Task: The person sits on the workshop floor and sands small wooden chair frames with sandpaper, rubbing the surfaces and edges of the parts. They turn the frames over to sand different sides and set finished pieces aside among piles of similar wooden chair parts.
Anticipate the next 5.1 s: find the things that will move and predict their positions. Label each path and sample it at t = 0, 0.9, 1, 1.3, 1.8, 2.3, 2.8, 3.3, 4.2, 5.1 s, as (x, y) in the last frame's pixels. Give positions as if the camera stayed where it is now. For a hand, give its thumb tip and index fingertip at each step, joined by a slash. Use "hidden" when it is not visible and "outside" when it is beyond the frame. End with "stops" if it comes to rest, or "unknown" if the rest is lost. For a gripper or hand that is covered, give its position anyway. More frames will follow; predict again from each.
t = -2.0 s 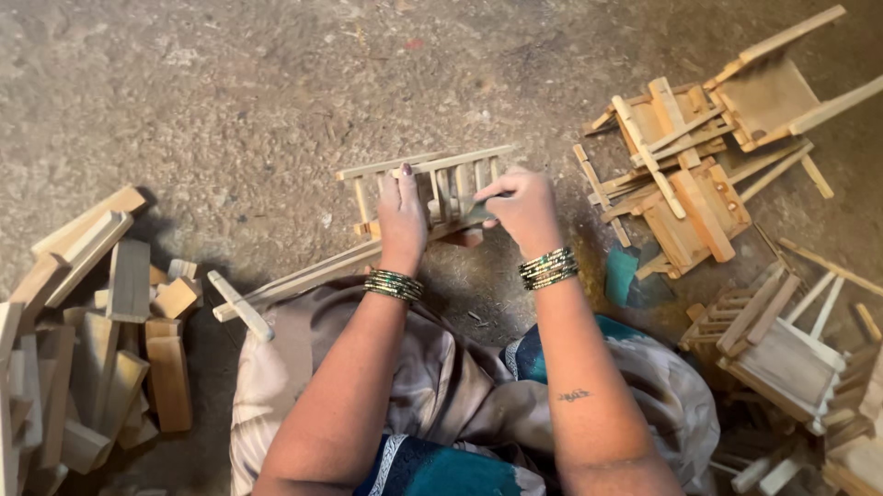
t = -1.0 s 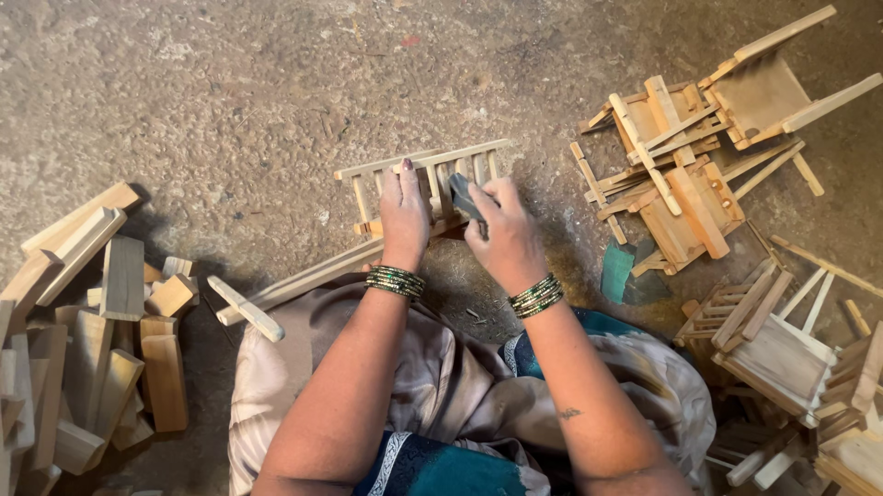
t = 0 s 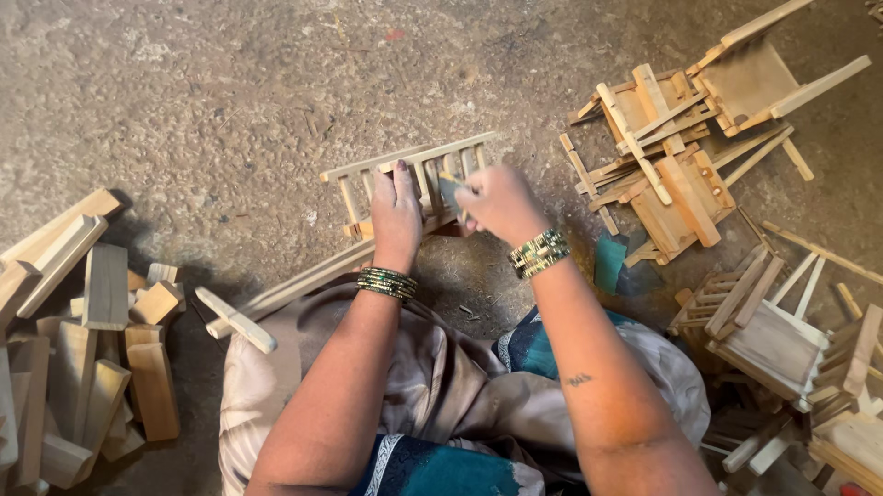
small wooden frame with slatted sides and long T-shaped pole: (408, 197) (414, 197) (416, 198) (411, 196) (387, 181) (384, 184) (374, 188) (386, 111) (479, 275) (449, 245)
folded dark grey sandpaper piece: (453, 194) (450, 198) (456, 178) (463, 212) (460, 193) (511, 175) (517, 212) (561, 231) hidden hidden
left hand: (402, 167)/(405, 173) (404, 172)/(399, 177) (411, 169)/(408, 181) (403, 167)/(399, 180) (351, 153)/(353, 157) (346, 154)/(355, 167) (368, 230)/(364, 205) (313, 147)/(319, 131) (444, 335)/(462, 327) (398, 258)/(370, 219)
right hand: (466, 193)/(470, 209) (455, 189)/(468, 200) (464, 170)/(472, 188) (481, 209)/(496, 227) (476, 204)/(474, 184) (512, 195)/(518, 188) (520, 222)/(520, 215) (567, 241)/(569, 236) (540, 244)/(545, 270) (542, 233)/(521, 213)

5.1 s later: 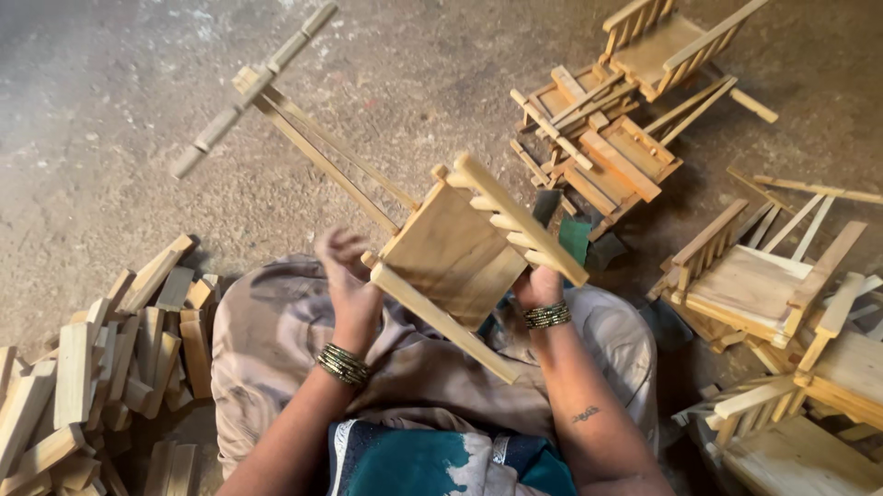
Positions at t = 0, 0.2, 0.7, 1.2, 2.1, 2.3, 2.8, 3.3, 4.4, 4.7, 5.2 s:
small wooden frame with slatted sides and long T-shaped pole: (448, 259) (443, 262) (431, 252) (439, 231) (460, 257) (452, 255) (449, 253) (450, 251) (478, 237) (473, 238) (460, 246)
folded dark grey sandpaper piece: hidden hidden hidden (559, 231) (492, 236) (518, 227) (462, 230) (443, 248) (477, 207) (471, 230) (471, 227)
left hand: (388, 265)/(360, 235) (384, 275)/(384, 238) (370, 263)/(355, 233) (417, 239)/(383, 205) (448, 248)/(417, 224) (436, 244)/(405, 228) (436, 246)/(402, 228) (445, 256)/(403, 229) (474, 245)/(424, 218) (469, 244)/(421, 217) (457, 258)/(413, 226)
right hand: (532, 235)/(511, 221) (534, 223)/(521, 223) (518, 230)/(494, 230) (552, 235)/(556, 225) (513, 231)/(510, 251) (544, 214)/(526, 214) (483, 239)/(475, 222) (449, 281)/(436, 250) (463, 246)/(470, 205) (466, 263)/(454, 231) (454, 266)/(463, 223)

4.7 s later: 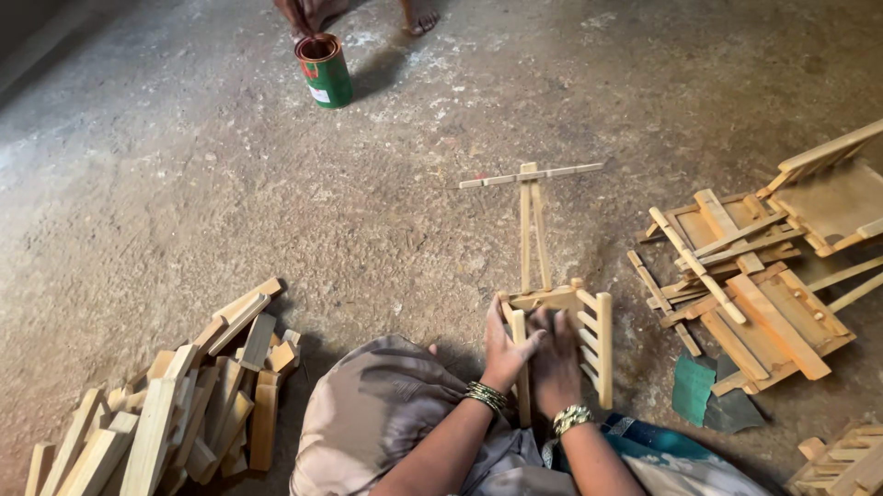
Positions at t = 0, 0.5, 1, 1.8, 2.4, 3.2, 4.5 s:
small wooden frame with slatted sides and long T-shaped pole: (549, 328) (535, 335) (525, 324) (560, 297) (547, 291) (549, 319) (539, 312)
folded dark grey sandpaper piece: (548, 318) (551, 317) (520, 307) (541, 298) (545, 309) (546, 283) (549, 305)
left hand: (544, 334)/(497, 292) (529, 348)/(487, 301) (520, 344)/(475, 300) (542, 315)/(507, 263) (532, 311)/(496, 264) (525, 327)/(498, 278) (535, 333)/(485, 285)
right hand: (534, 352)/(531, 316) (523, 354)/(545, 313) (514, 353)/(512, 309) (545, 338)/(527, 299) (537, 339)/(537, 299) (535, 324)/(548, 286) (529, 335)/(549, 303)

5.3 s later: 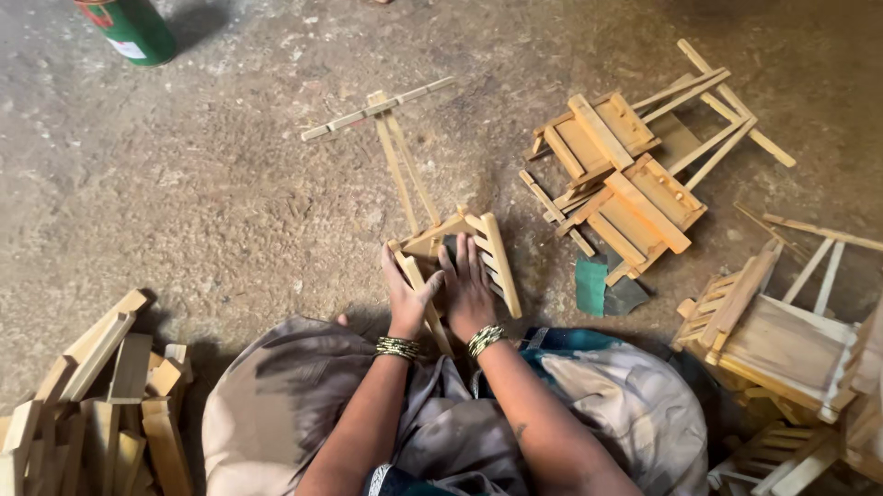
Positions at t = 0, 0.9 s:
right hand: (443, 287)/(444, 247) (439, 280)/(422, 252)

